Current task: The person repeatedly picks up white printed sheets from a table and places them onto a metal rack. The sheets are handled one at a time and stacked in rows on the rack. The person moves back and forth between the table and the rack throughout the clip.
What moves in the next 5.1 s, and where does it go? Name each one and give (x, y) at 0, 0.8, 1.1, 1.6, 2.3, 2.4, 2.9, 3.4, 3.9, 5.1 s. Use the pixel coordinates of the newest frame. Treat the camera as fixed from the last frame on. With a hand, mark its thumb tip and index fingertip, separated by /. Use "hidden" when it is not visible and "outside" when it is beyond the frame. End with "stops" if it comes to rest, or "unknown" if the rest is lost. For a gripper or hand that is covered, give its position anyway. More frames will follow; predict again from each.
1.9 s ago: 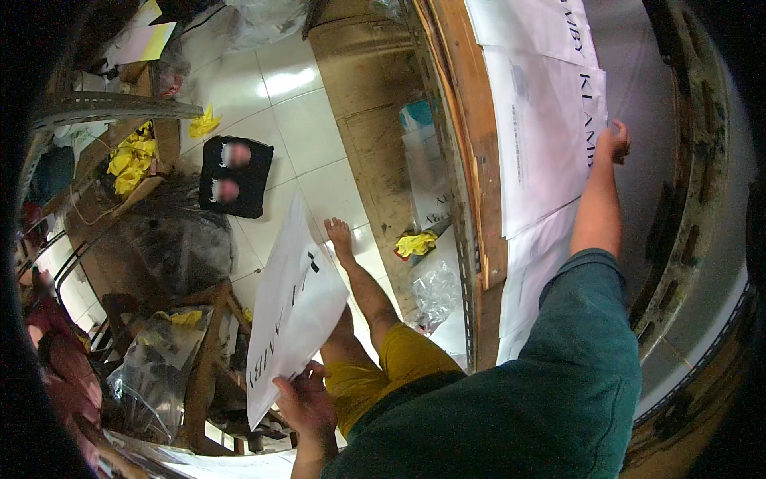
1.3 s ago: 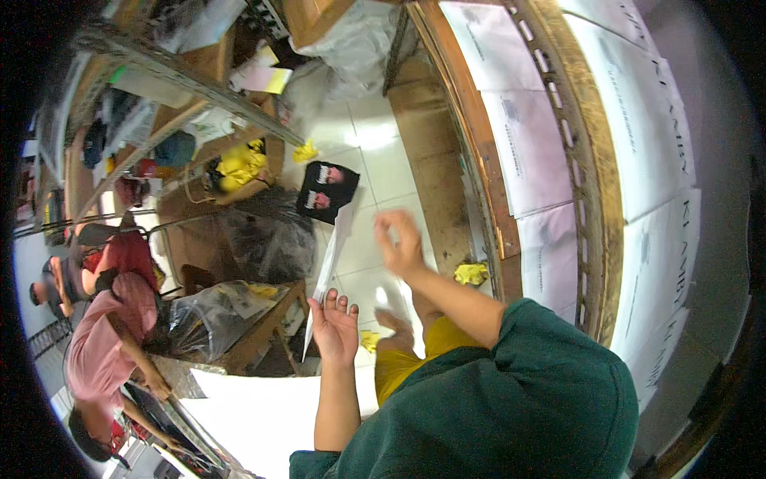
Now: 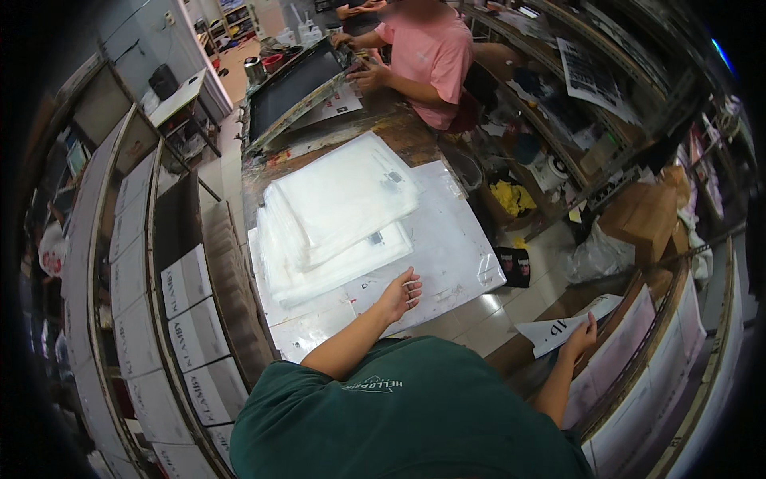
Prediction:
white KLAMBY printed sheet: (565, 327) (554, 310) (554, 317) (560, 351) (553, 357) (549, 358) (529, 405) (538, 455) (535, 473) (547, 447)
white KLAMBY printed sheet: hidden (309, 107) (309, 107) (309, 107) (364, 162) (378, 169) (520, 272) (502, 318) (492, 370) (496, 345)
left hand: (410, 270)/(417, 280) (359, 235)/(370, 238) (337, 208)/(348, 210) (362, 230)/(368, 231) (360, 190)/(365, 196) (371, 194)/(377, 196) (498, 310)/(498, 312) (505, 358)/(498, 366) (475, 367)/(470, 371) (478, 350)/(476, 355)
right hand: (586, 322)/(591, 312) (580, 315)/(586, 304) (585, 330)/(592, 318) (584, 356)/(592, 346) (582, 372)/(592, 361) (579, 380)/(589, 368) (562, 435)/(564, 432) (584, 465)/(584, 465) outside (601, 392)/(608, 392)

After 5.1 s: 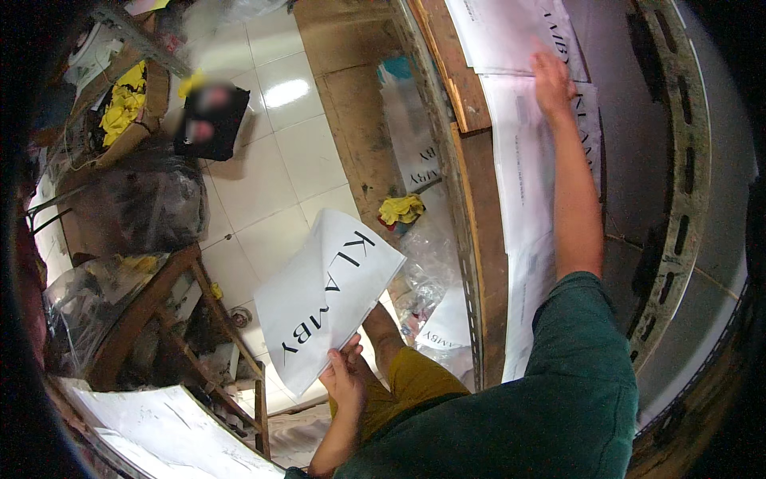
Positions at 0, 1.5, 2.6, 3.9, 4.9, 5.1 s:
white KLAMBY printed sheet: (323, 297) (402, 472) (453, 448) (543, 254) (539, 300) (539, 300)
white KLAMBY printed sheet: hidden hidden (137, 466) (396, 372) (392, 364) (393, 373)
left hand: (328, 348)/(335, 334) outside/(379, 475) (163, 465)/(160, 447) (396, 412)/(399, 403) (386, 400)/(389, 389) (389, 405)/(391, 392)
right hand: (534, 61)/(539, 46) (408, 392)/(395, 386) (523, 383)/(524, 373) (596, 236)/(599, 231) (559, 297)/(568, 287) (501, 364)/(504, 352)

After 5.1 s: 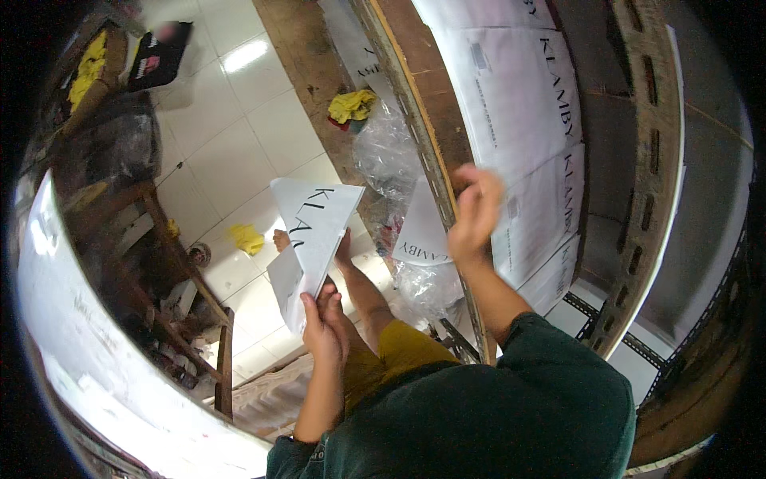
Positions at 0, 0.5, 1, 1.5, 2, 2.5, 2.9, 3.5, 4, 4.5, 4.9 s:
white KLAMBY printed sheet: (311, 245) (326, 251) (325, 199) (362, 172) (392, 163) (362, 155) (387, 172) (459, 200) (458, 256) (450, 261) (488, 237)
left hand: (308, 298)/(317, 284) (329, 349)/(338, 326) (330, 473)/(327, 439) outside/(231, 456) outside/(220, 460) (224, 474)/(213, 446) (191, 472)/(178, 440) (132, 437)/(116, 393) (117, 377)/(101, 377) (164, 398)/(139, 395) (144, 405)/(130, 396)
right hand: (469, 196)/(470, 177) (364, 312)/(349, 284) (384, 232)/(358, 214) (434, 172)/(408, 131) (436, 169)/(411, 127) (421, 161)/(396, 122) (456, 173)/(439, 135) (536, 216)/(534, 179) (538, 307)/(539, 282) (529, 309)/(537, 293) (566, 229)/(567, 224)

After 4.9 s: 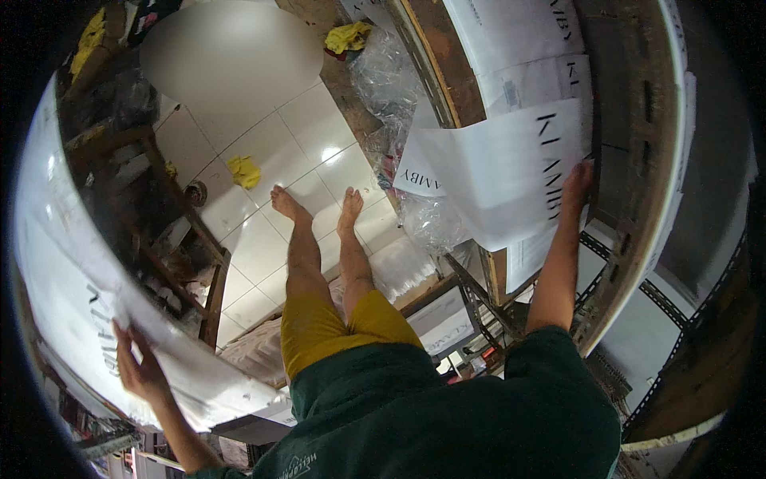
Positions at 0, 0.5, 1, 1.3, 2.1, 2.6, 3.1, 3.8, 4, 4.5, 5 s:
white KLAMBY printed sheet: (503, 174) (529, 133) (520, 130) (525, 135) (525, 135) (525, 135) (525, 135) hidden hidden hidden hidden
white KLAMBY printed sheet: (72, 311) (101, 315) (154, 252) (279, 148) (469, 256) (543, 234) (542, 228) hidden hidden hidden hidden
left hand: (133, 336)/(117, 322) (176, 349)/(155, 354) (219, 334)/(159, 319) (321, 203)/(283, 159) (307, 317)/(280, 292) (278, 333)/(254, 314) (293, 338)/(267, 322) (151, 405)/(134, 408) (132, 442)/(125, 398) (88, 340)/(90, 337) (91, 335)/(84, 330)
right hand: (580, 162)/(581, 159) (596, 110)/(598, 110) (587, 90)/(592, 86) (447, 309)/(473, 251) (557, 260)/(561, 253) (594, 219)/(597, 219) (596, 204)/(602, 203) (352, 238)/(348, 217) (338, 253)/(332, 233) (324, 283)/(313, 259) (312, 326)/(300, 305)

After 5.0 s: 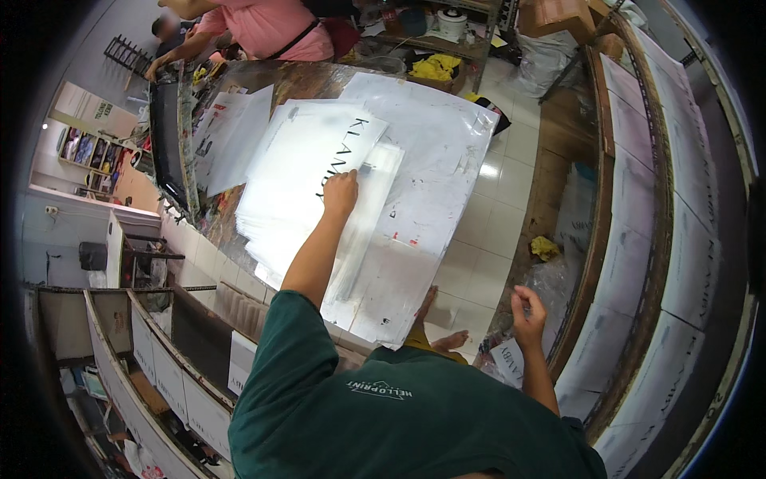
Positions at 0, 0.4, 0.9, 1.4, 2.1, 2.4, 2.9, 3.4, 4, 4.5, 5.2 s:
white KLAMBY printed sheet: (317, 156) (489, 216) (551, 298) (525, 313) (524, 308) (525, 304) (526, 301) (529, 311) (542, 345) (536, 374) (504, 383)
left hand: (357, 181)/(356, 174) (494, 285)/(504, 274) (463, 278)/(454, 273) (373, 236)/(357, 233) (348, 232)/(336, 228) (343, 231)/(333, 233) (337, 232)/(324, 231) (384, 257)/(371, 247) (419, 344)/(416, 326) (437, 335)/(436, 321) (433, 370)/(440, 345)
right hand: (516, 297)/(518, 290) (510, 278)/(512, 261) (557, 360)/(559, 352) (529, 354)/(530, 349) (532, 347)/(532, 342) (533, 348)/(533, 342) (534, 348)/(534, 343) (527, 360)/(538, 355) (531, 399)/(530, 398) (506, 413)/(511, 409) (493, 392)/(502, 381)

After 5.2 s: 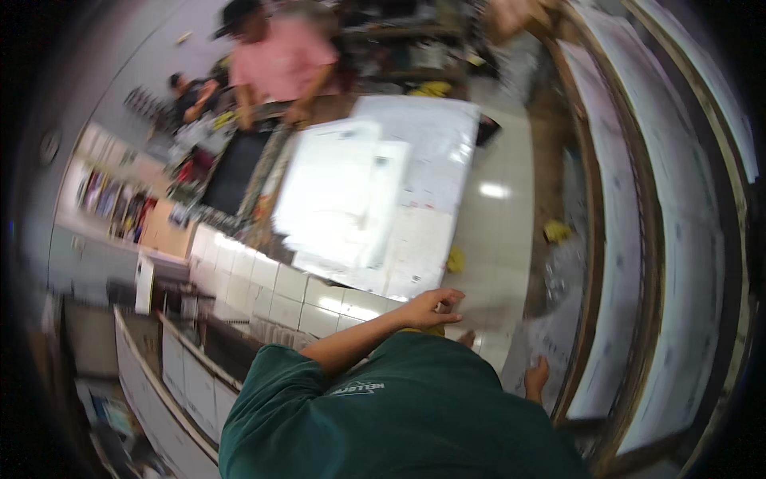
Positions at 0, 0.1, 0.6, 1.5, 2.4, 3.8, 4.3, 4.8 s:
white KLAMBY printed sheet: (541, 347) (545, 341) (527, 315) (522, 323) (540, 413) outside stops
white KLAMBY printed sheet: hidden hidden (253, 160) (253, 160) (411, 152) (508, 326) (511, 320) (516, 320)
left hand: (459, 318)/(463, 296) (450, 307)/(451, 284) (360, 236)/(360, 223) (287, 199)/(307, 199) (428, 159)/(433, 161) (524, 291)/(521, 290) (524, 292)/(518, 289) (526, 291)/(526, 286)
right hand: (535, 366)/(541, 354) (535, 361)/(540, 348) (548, 327)/(552, 316) (562, 334)/(565, 325) (597, 454)/(616, 422) unknown

